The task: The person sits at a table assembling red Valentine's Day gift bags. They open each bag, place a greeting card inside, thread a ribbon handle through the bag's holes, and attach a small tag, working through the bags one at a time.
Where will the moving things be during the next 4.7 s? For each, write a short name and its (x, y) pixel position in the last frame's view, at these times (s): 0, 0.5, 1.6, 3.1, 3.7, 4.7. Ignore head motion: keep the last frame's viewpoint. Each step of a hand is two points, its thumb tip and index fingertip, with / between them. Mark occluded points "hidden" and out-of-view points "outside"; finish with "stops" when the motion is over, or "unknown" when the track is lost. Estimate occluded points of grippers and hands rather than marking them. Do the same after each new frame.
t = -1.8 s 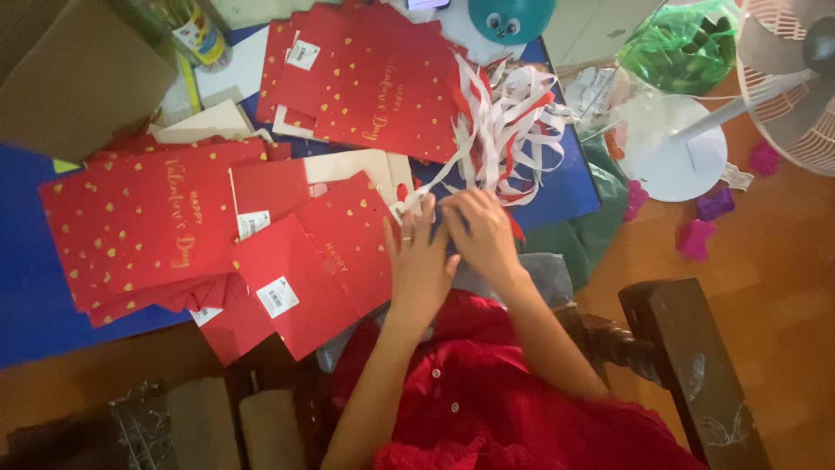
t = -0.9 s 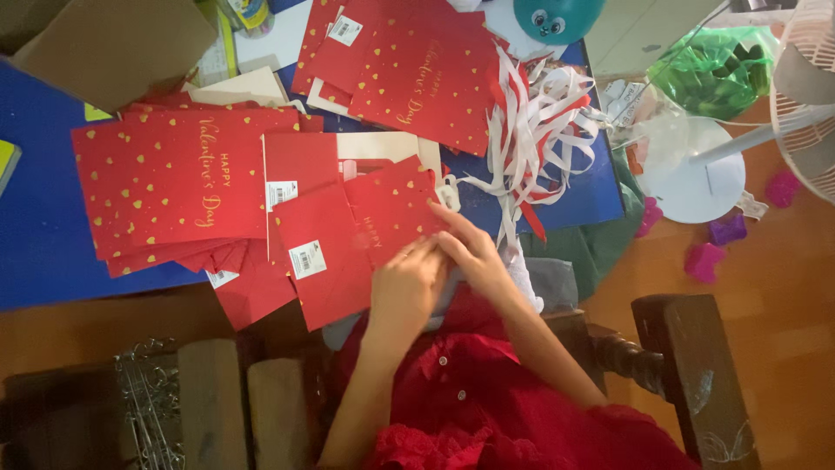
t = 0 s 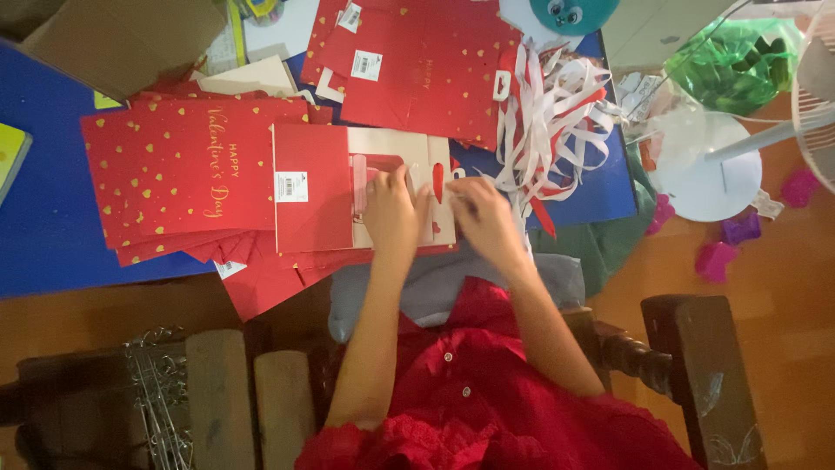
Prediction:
cream 'Packed with Love' gift bag: (363, 188) (380, 214) (387, 219) stops
white ribbon handle: (416, 179) (433, 212) (424, 214) (421, 227) (435, 234) (430, 221)
left hand: (433, 180)/(403, 163) (437, 229)/(427, 233) (416, 214)/(420, 218) (410, 191)/(417, 209) (436, 206)/(438, 203) (422, 200)/(423, 190)
right hand: (455, 200)/(451, 183) (446, 213)/(446, 190) (442, 201)/(439, 205) (430, 208)/(428, 207) (440, 198)/(434, 194) (436, 199)/(430, 194)

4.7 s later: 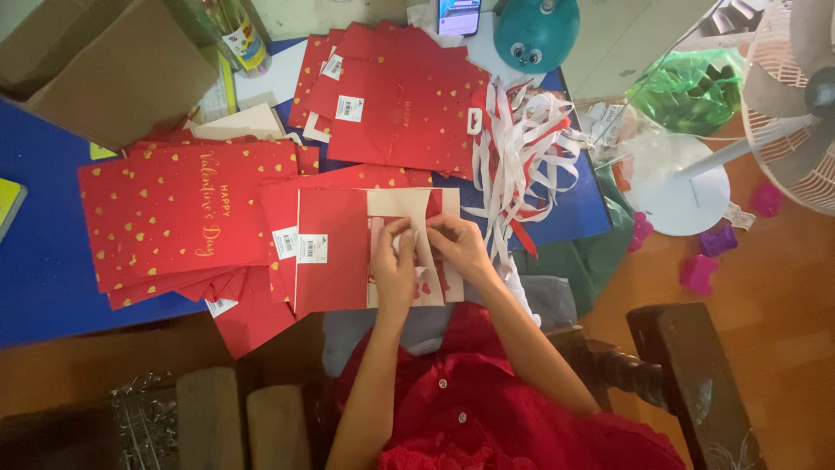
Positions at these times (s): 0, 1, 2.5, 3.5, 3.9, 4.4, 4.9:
white ribbon handle: (417, 248) (410, 242) (413, 241) (417, 249) (372, 247) (364, 258) (353, 262)
left hand: (409, 229)/(409, 219) (417, 226)/(417, 222) (411, 219)/(411, 224) (411, 217)/(409, 223) (340, 228)/(338, 218) (449, 277)/(434, 265) (417, 258)/(408, 259)
right hand: (423, 227)/(416, 223) (427, 225)/(420, 218) (423, 224)/(421, 221) (425, 222)/(422, 213) (432, 217)/(429, 210) (442, 224)/(438, 214) (428, 282)/(424, 264)

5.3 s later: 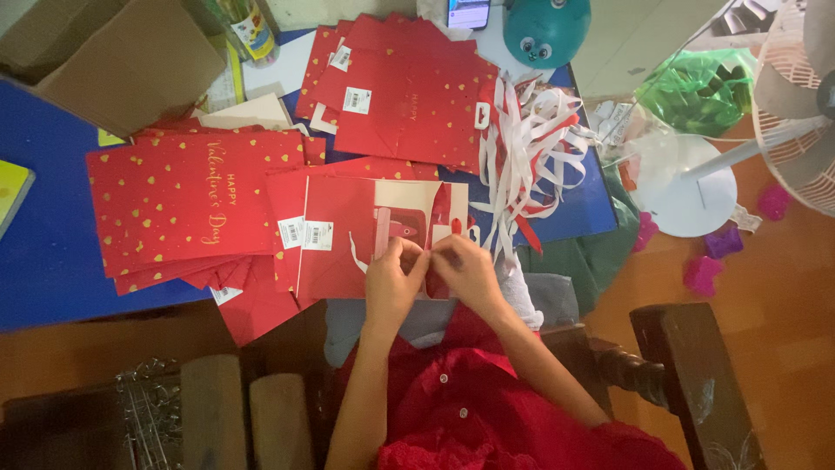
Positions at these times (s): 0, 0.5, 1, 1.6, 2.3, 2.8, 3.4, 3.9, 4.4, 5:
white ribbon handle: (359, 255) (353, 255) (357, 254) (423, 254) hidden hidden hidden (426, 260) (425, 261) hidden
right hand: (439, 256)/(439, 251) (432, 261)/(432, 255) (436, 265)/(433, 254) (433, 259)/(432, 249) (436, 250)/(437, 246) (431, 258)/(432, 251) (433, 259)/(431, 240) (436, 262)/(434, 241) (435, 259)/(425, 246) (460, 237)/(450, 226)

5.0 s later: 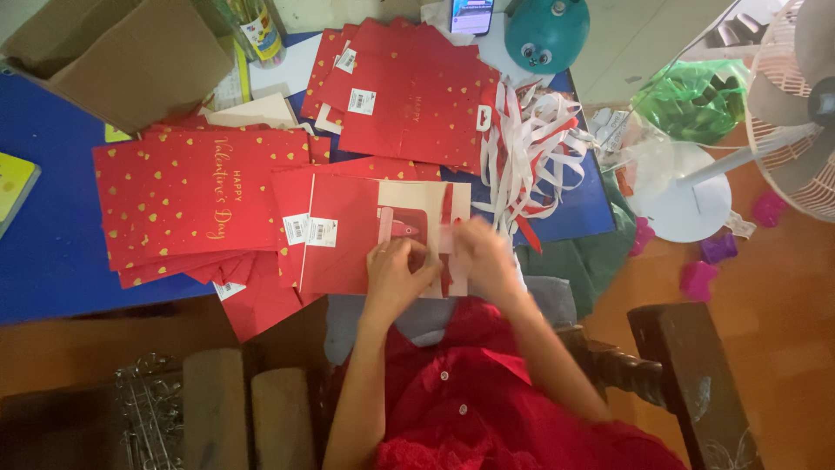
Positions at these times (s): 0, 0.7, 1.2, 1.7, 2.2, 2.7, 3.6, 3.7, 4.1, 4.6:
cream 'Packed with Love' gift bag: (385, 235) (377, 237) (379, 263) (391, 190) (389, 171) (356, 229) (371, 246) stops
cream and red gift bag with red handles: hidden hidden hidden (386, 224) (376, 251) (415, 312) stops
left hand: (438, 263)/(425, 257) (406, 254)/(401, 259) (399, 280)/(392, 276) (416, 264)/(413, 253) (413, 261)/(400, 229) (435, 257)/(422, 246) (418, 259)/(413, 258) (414, 258)/(411, 257) (378, 241)/(383, 242) (419, 250)/(414, 237)
right hand: (461, 238)/(451, 228) (465, 259)/(442, 240) (456, 259)/(442, 248) (482, 259)/(462, 232) (437, 270)/(446, 225) (446, 260)/(436, 266) (437, 253)/(429, 238) (431, 257)/(426, 242) (442, 240)/(441, 249) (433, 234)/(430, 238)

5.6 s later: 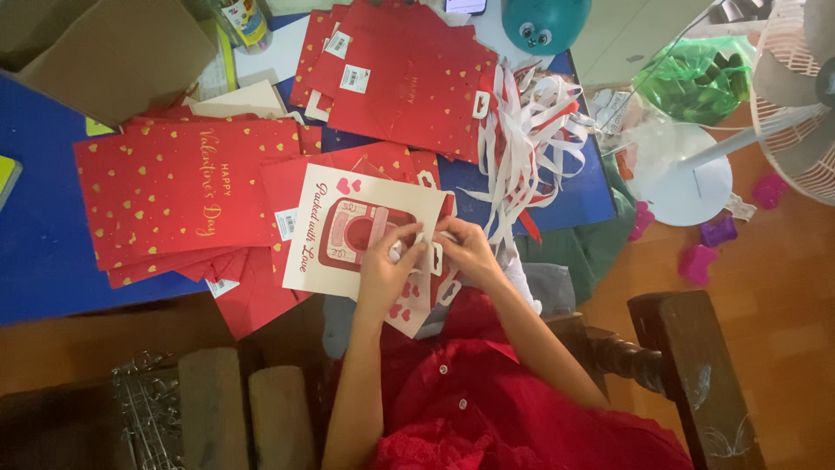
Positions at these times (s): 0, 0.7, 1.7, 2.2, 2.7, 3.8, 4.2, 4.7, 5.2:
cream 'Packed with Love' gift bag: (364, 235) (364, 236) (364, 236) (366, 238) (366, 220) stops
white ribbon handle: (408, 247) (407, 244) (404, 242) (382, 252) (408, 217) (406, 206) (422, 230) (406, 213) (431, 233)
left hand: (424, 243)/(420, 226) (407, 236)/(412, 238) (423, 237)/(415, 226) (375, 227)/(368, 216) (442, 256)/(421, 246) (420, 250)/(412, 248) stops
right hand: (428, 235)/(425, 235) (427, 237)/(424, 233) (430, 227)/(423, 224) (434, 229)/(425, 223) (441, 218)/(432, 208) (432, 249)/(433, 233) (444, 231)/(446, 227) (433, 246)/(433, 240) (429, 253)/(430, 242)

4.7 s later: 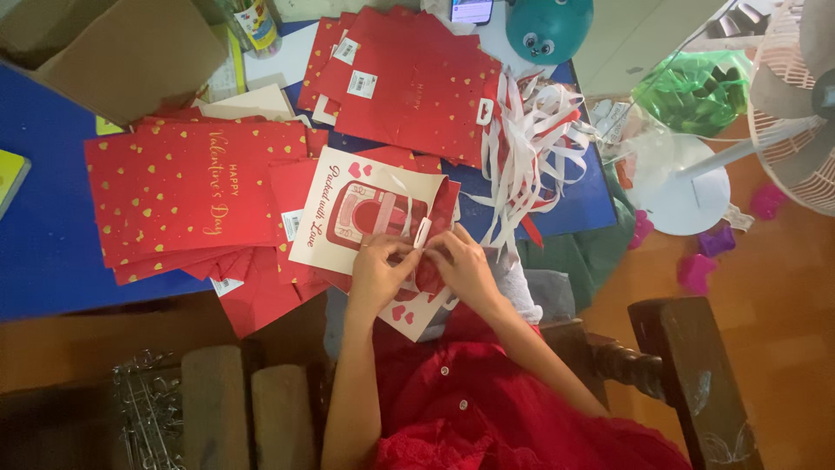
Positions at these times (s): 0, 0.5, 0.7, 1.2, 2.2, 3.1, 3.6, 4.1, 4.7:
cream 'Packed with Love' gift bag: (368, 219) (367, 219) (368, 218) (368, 218) (370, 219) (372, 217) (373, 220) (377, 216) (430, 102)
cream and red gift bag with red handles: (411, 312) (411, 312) (411, 312) (411, 312) (411, 312) (411, 312) (411, 312) (411, 312) (392, 245)
white ribbon handle: (408, 218) (433, 238) (467, 231) (432, 260) (435, 258) (472, 235) hidden hidden hidden
left hand: (418, 255)/(413, 250) (418, 254)/(414, 247) (418, 252)/(413, 247) (420, 254)/(415, 244) (415, 253)/(415, 249) (420, 255)/(415, 237) (417, 248)/(413, 238) (396, 234)/(397, 229) (446, 304)/(434, 248)
right hand: (434, 251)/(434, 245) (430, 258)/(431, 246) (452, 230)/(452, 230) (431, 263)/(429, 240) (433, 258)/(432, 245) (464, 234)/(459, 217) (462, 231)/(464, 222) (445, 239)/(454, 214) (492, 199)/(498, 172)

